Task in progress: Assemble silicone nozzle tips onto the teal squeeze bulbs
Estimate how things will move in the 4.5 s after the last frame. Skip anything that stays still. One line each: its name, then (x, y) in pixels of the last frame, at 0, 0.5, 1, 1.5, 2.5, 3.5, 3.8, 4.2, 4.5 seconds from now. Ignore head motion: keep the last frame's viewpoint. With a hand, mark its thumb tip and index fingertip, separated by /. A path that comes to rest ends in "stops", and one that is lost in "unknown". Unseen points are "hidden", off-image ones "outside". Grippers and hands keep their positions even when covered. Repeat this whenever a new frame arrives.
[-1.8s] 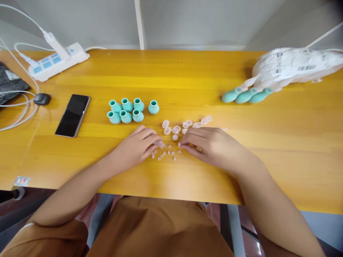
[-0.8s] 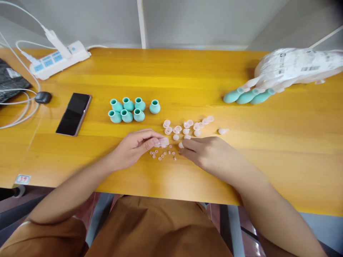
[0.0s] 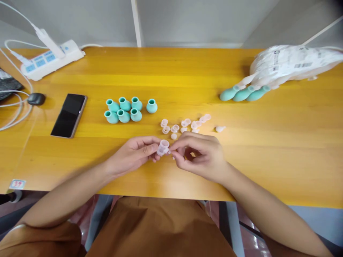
clear plastic connector tube: (163, 148) (164, 146) (163, 146) (164, 148) (159, 144) (157, 145) (158, 145) (159, 146) (157, 142)
white silicone nozzle tip: hidden hidden hidden hidden (178, 142) (170, 143) (170, 143) (170, 145) (169, 142)
left hand: (162, 146)/(166, 147) (166, 149)/(167, 147) (166, 151)/(164, 149) (166, 152)/(167, 152) (160, 147)/(164, 141) (164, 150)/(157, 143) (163, 149)/(156, 145) (162, 146)/(159, 144) (163, 150)/(162, 140)
right hand: (172, 152)/(170, 153) (172, 145)/(170, 145) (170, 144)/(167, 146) (172, 142)/(170, 145) (182, 145)/(177, 146) (175, 143)/(173, 141) (177, 144)/(174, 144) (178, 146)/(170, 147) (177, 145)/(171, 144)

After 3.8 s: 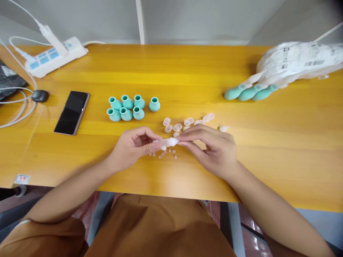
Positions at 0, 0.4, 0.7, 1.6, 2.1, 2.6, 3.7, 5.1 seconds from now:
clear plastic connector tube: (160, 143) (162, 144) (160, 141) (158, 149) (158, 149) (158, 151) (160, 147) (166, 143)
white silicone nozzle tip: (173, 142) (172, 144) (172, 141) (169, 147) (170, 149) (169, 150) (171, 146) (178, 142)
left hand: (166, 147)/(158, 143) (165, 144)/(162, 142) (166, 149)/(164, 139) (166, 157)/(168, 150) (167, 159)/(168, 149) (167, 165)/(170, 149) (166, 156)/(163, 147) (135, 117)/(138, 110)
right hand: (180, 143)/(177, 143) (181, 145)/(173, 145) (180, 144)/(173, 142) (174, 149)/(173, 148) (177, 152)/(165, 149) (172, 153)/(167, 149) (172, 151)/(176, 153) (172, 146)/(170, 141)

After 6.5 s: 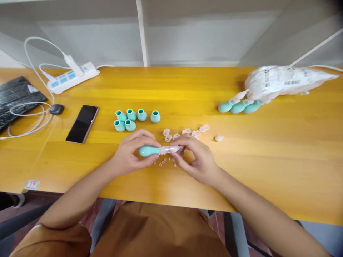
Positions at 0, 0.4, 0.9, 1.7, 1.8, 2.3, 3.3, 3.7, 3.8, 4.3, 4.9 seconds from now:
teal squeeze bulb: (148, 151) (149, 150) (151, 149) (151, 150) (151, 151) (151, 152) (155, 151) (157, 151) (157, 153) (217, 118) (217, 99)
clear plastic connector tube: (166, 150) (167, 150) (167, 150) (166, 151) (166, 151) (166, 153) (170, 149) (171, 149) (171, 151) (249, 112) (227, 92)
white silicone nozzle tip: (176, 149) (177, 148) (177, 150) (176, 152) (176, 152) (175, 154) (181, 149) (180, 148) (179, 150) (263, 110) (229, 88)
left hand: (159, 155)/(160, 147) (160, 156)/(158, 148) (160, 153)/(159, 146) (161, 154)/(159, 148) (162, 155)/(159, 149) (162, 157)/(160, 151) (164, 159)/(162, 146) (161, 157)/(165, 151) (161, 158)/(166, 152) (157, 152)/(164, 147) (159, 153)/(163, 152)
right hand: (172, 153)/(170, 147) (177, 152)/(172, 152) (177, 153)/(177, 160) (175, 156)/(171, 157) (175, 157)/(169, 157) (174, 158)/(169, 153) (173, 154)/(172, 147) (174, 158)/(170, 146) (172, 161)/(168, 148) (237, 120)/(233, 111) (223, 95)/(222, 94)

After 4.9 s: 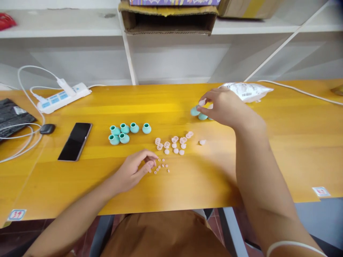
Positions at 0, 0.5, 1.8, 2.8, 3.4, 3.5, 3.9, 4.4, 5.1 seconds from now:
clear plastic connector tube: (202, 106) (198, 111) stops
white silicone nozzle tip: (176, 151) (176, 151) (176, 151) (176, 151) (171, 159) (169, 161) (165, 165) (163, 168) (162, 169)
left hand: (153, 162)/(157, 161) (153, 163)/(157, 161) (149, 167)/(155, 164) (154, 166)/(157, 169) (159, 167)/(156, 166) (159, 167)/(156, 167) (161, 170)/(156, 170) (163, 174)/(159, 173) (164, 175)/(159, 175)
right hand: (200, 108)/(200, 107) (198, 112)/(198, 111) (186, 146)/(180, 148) (178, 151)/(178, 153) (174, 160)/(176, 160) (172, 162)/(175, 161) (168, 167)/(170, 165) (168, 170)/(169, 168) (166, 170)/(168, 169)

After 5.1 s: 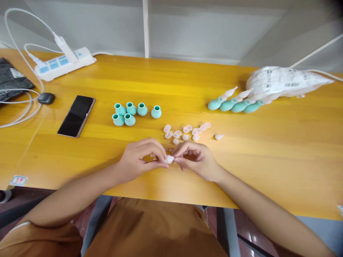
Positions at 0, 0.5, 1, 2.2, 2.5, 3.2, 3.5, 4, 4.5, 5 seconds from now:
white silicone nozzle tip: (170, 159) (168, 162) (168, 164) (170, 163) (170, 163) (196, 139) (184, 145) (185, 154) stops
left hand: (172, 167)/(166, 165) (173, 173)/(162, 165) (173, 174)/(161, 166) (172, 167)/(170, 160) (172, 166)/(170, 159) (157, 147)/(160, 147) (157, 147)/(160, 148) (157, 151)/(159, 152) (150, 153)/(157, 152) (142, 151)/(154, 153)
right hand: (173, 161)/(176, 160) (172, 164)/(173, 162) (172, 165)/(174, 164) (172, 163)/(174, 162) (173, 164)/(175, 162) (202, 138)/(200, 140) (193, 147)/(188, 147) (192, 154)/(187, 159) (205, 137)/(197, 135) (200, 136)/(193, 131)

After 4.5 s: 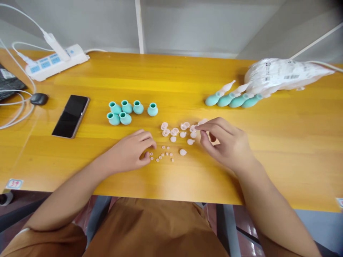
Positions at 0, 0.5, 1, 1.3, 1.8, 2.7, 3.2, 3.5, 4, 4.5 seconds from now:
clear plastic connector tube: (193, 128) (193, 128) (195, 128) (199, 124) (194, 132) (168, 159) (168, 157) (168, 157) (171, 153) (169, 156)
small translucent valve ring: (151, 154) (151, 154) (151, 154) (151, 154) (152, 156) (162, 162) (166, 161) (166, 161) hidden hidden
left hand: (147, 152)/(154, 150) (140, 150)/(151, 151) (146, 154)/(150, 154) (146, 154)/(148, 156) (148, 155)/(152, 158) (161, 163)/(163, 163) (164, 164)/(166, 164) (165, 163)/(166, 163) (164, 159)/(170, 155) (166, 164)/(169, 156)
right hand: (202, 134)/(194, 132) (198, 133)/(190, 128) (197, 131)/(189, 129) (202, 129)/(194, 122) (197, 139)/(194, 132) (173, 165)/(168, 159) (171, 165)/(166, 155) (171, 165)/(166, 155) (173, 163)/(174, 152) (173, 164)/(175, 155)

